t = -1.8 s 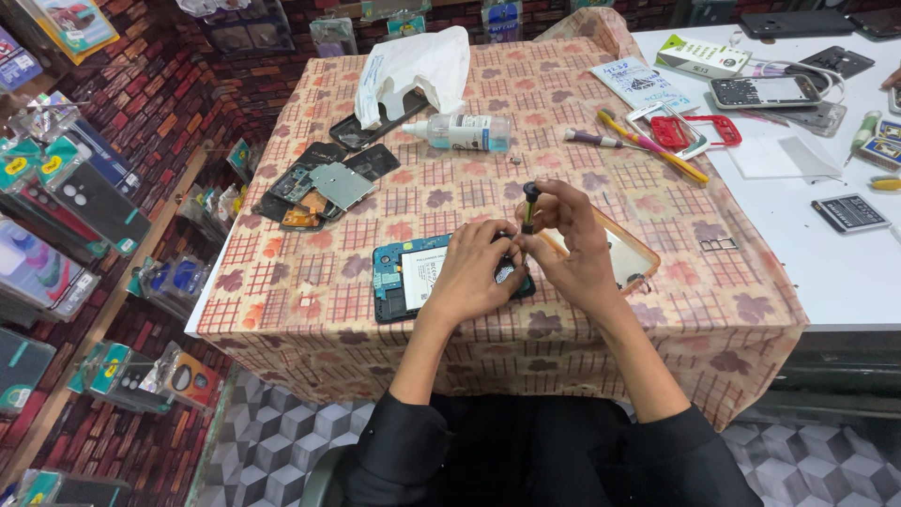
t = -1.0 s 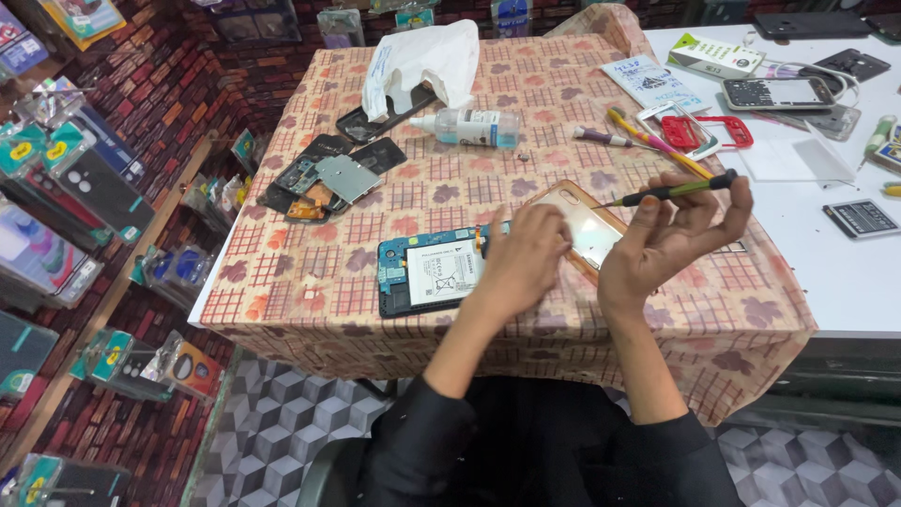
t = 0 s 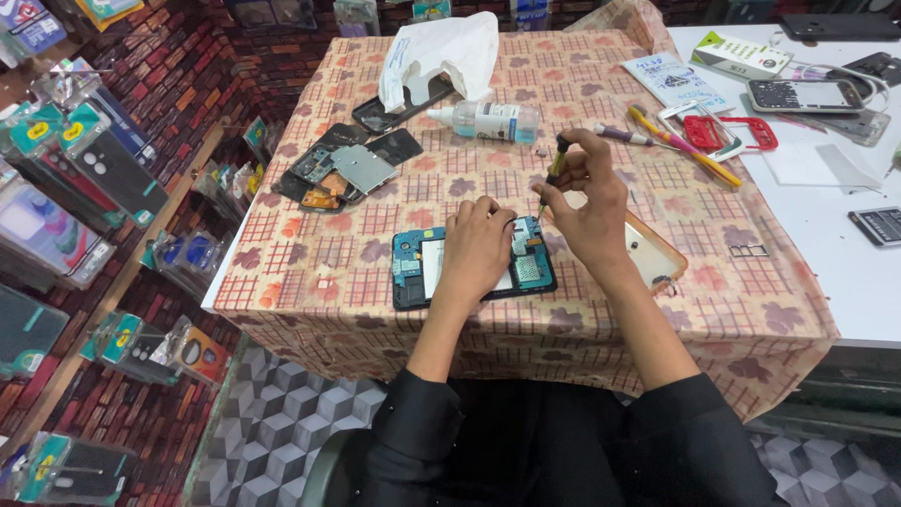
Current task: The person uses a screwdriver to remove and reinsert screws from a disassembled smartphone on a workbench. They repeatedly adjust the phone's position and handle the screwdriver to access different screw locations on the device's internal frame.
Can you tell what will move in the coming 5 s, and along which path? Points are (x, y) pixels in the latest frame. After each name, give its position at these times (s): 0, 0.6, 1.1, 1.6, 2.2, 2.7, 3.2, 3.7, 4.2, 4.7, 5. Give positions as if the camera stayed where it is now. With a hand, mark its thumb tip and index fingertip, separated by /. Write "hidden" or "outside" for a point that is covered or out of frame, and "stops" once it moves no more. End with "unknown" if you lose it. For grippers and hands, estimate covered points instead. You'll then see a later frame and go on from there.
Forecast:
black and yellow-green screwdriver: (553, 172) (547, 172) (549, 174) (543, 173) (549, 169) (546, 172) (551, 170) (554, 167) (564, 164) (589, 156) (574, 162)
left hand: (510, 229)/(511, 218) (514, 232)/(522, 215) (514, 230)/(520, 216) (516, 236)/(529, 217) (540, 223)/(530, 214) (538, 223)/(529, 214) (538, 223)/(529, 211) (541, 221)/(527, 211) (538, 214)/(528, 212) (535, 221)/(526, 213) (532, 216)/(524, 206)
right hand: (536, 185)/(568, 138) (536, 187)/(557, 139) (539, 188)/(562, 138) (542, 190)/(553, 139) (547, 187)/(559, 131) (546, 188)/(558, 133) (540, 185)/(563, 131) (543, 185)/(570, 130) (565, 174)/(591, 124) (589, 165)/(627, 115) (571, 171)/(602, 122)

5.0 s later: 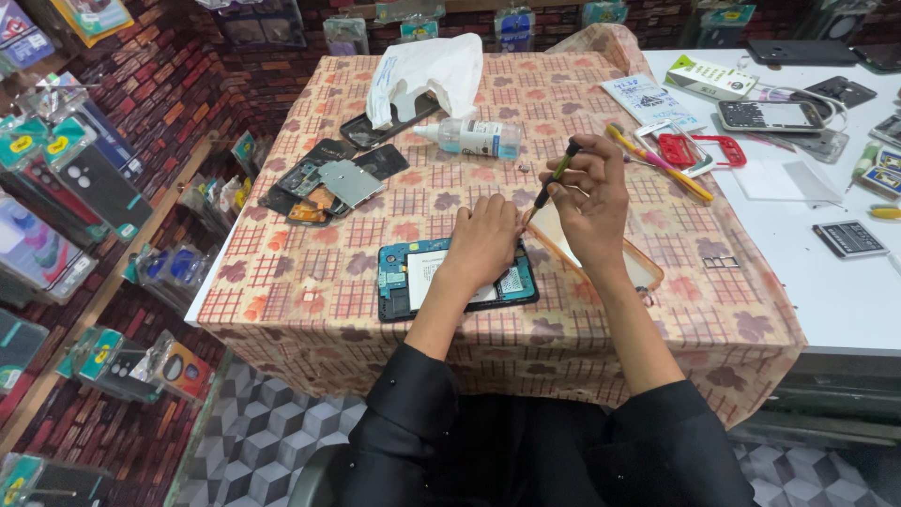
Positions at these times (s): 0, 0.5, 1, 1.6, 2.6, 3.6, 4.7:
black and yellow-green screwdriver: (555, 177) (602, 164) (563, 180) (541, 191) (536, 197) (540, 193) (533, 200)
left hand: (516, 230)/(509, 220) (531, 220)/(523, 212) (521, 230)/(510, 197) (508, 235)/(509, 207) (514, 236)/(508, 206) (515, 234)/(504, 205) (503, 242)/(507, 215)
right hand: (552, 187)/(580, 140) (601, 163)/(653, 135) (551, 189)/(594, 144) (535, 201)/(564, 158) (528, 205)/(556, 164) (535, 201)/(566, 159) (527, 206)/(546, 163)

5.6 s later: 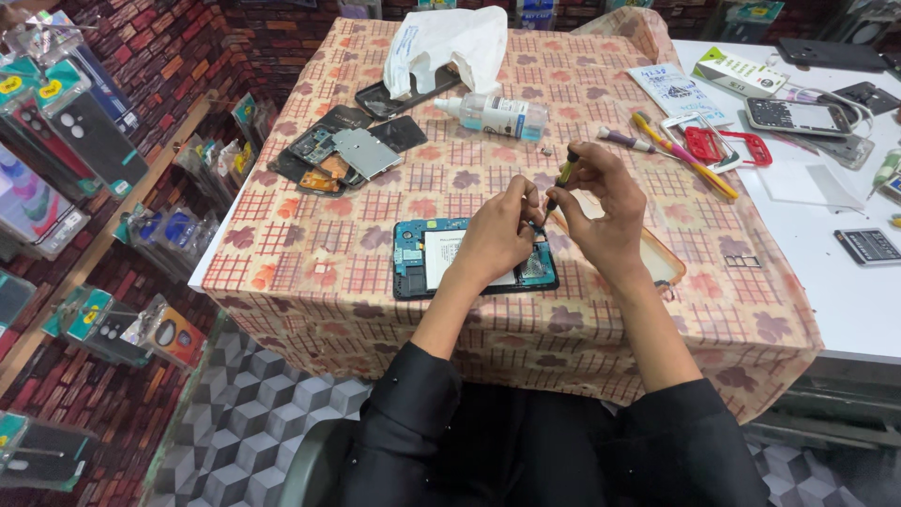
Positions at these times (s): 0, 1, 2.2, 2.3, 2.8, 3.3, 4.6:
black and yellow-green screwdriver: (560, 183) (563, 175) (558, 169) (569, 176) (658, 175) (668, 195) (595, 200)
left hand: (522, 229)/(529, 201) (526, 236)/(529, 224) (538, 252)/(529, 215) (540, 258)/(530, 218) (539, 263)/(532, 224) (537, 263)/(534, 225) (530, 264)/(531, 239)
right hand: (551, 192)/(575, 147) (546, 190)/(581, 133) (542, 198)/(578, 135) (540, 195)/(588, 132) (622, 186)/(708, 146) (643, 207)/(708, 163) (566, 223)/(633, 162)

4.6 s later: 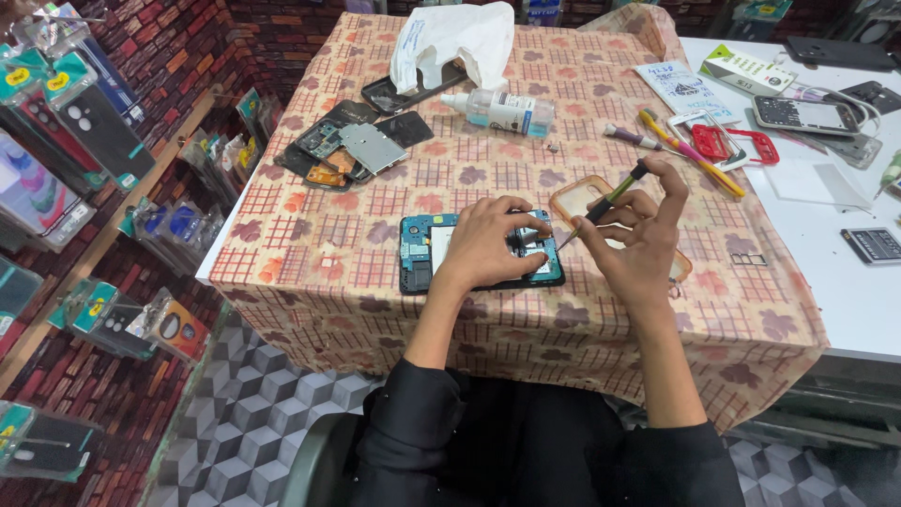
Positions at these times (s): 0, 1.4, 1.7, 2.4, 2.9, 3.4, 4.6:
left hand: (541, 262)/(542, 238) (542, 261)/(549, 246) (541, 261)/(550, 250) (544, 260)/(552, 258) stops
right hand: (579, 221)/(649, 161) (574, 226)/(637, 165) (572, 228)/(633, 166) (576, 231)/(638, 169) (575, 231)/(636, 171) stops

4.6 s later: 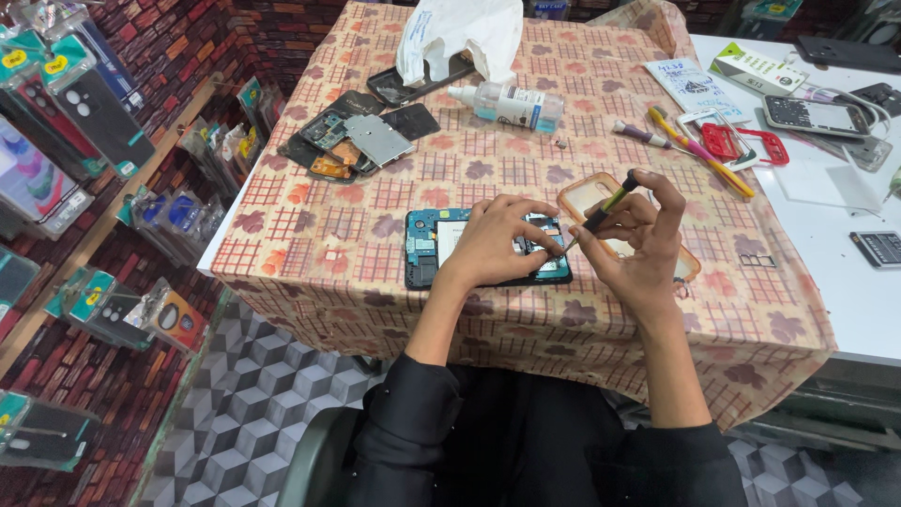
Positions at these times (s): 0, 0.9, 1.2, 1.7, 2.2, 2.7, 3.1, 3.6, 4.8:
black and yellow-green screwdriver: (607, 208) (590, 206) (604, 206) (607, 207) (605, 205) (733, 206) (703, 212) (701, 208) (480, 167)
left hand: (544, 259)/(557, 257) (544, 261)/(556, 244) (546, 261)/(559, 242) (546, 260)/(557, 238) (545, 247)/(554, 229) (426, 275)/(423, 261) (417, 300)/(413, 277) (425, 310)/(410, 274) (429, 310)/(405, 265)
right hand: (575, 230)/(637, 174) (579, 231)/(622, 172) (578, 219)/(628, 161) (587, 228)/(634, 175) (586, 233)/(640, 176) (702, 210)/(798, 192) (679, 214)/(755, 183) (676, 215)/(754, 177) (458, 182)/(518, 126)

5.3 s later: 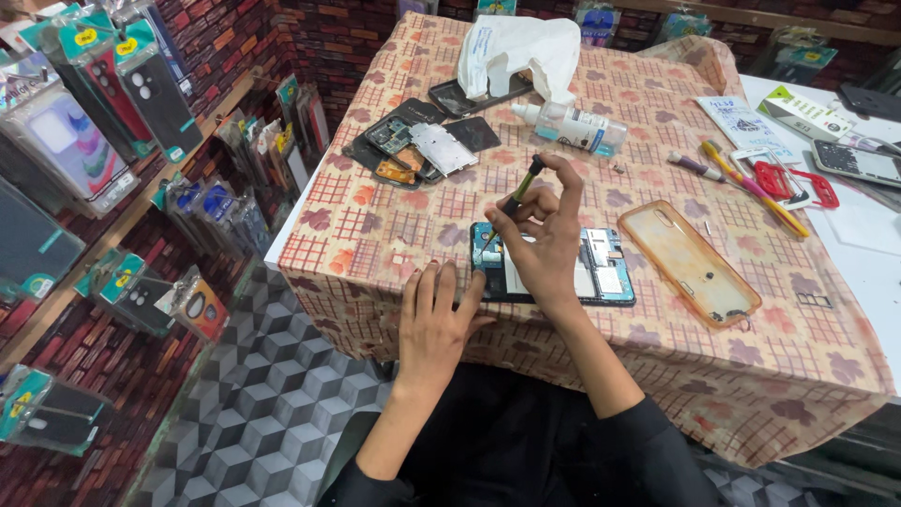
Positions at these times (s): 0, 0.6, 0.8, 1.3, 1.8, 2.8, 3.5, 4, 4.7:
black and yellow-green screwdriver: (515, 199) (508, 202) (508, 202) (509, 203) (508, 202) (494, 210) (495, 210) (579, 204) (783, 252)
right hand: (491, 211)/(543, 160) (486, 216)/(534, 163) (486, 217)/(533, 164) (486, 219)/(534, 164) (485, 218)/(533, 164) (478, 232)/(511, 171) (479, 232)/(516, 171) (550, 209)/(574, 190) (757, 270)/(841, 242)

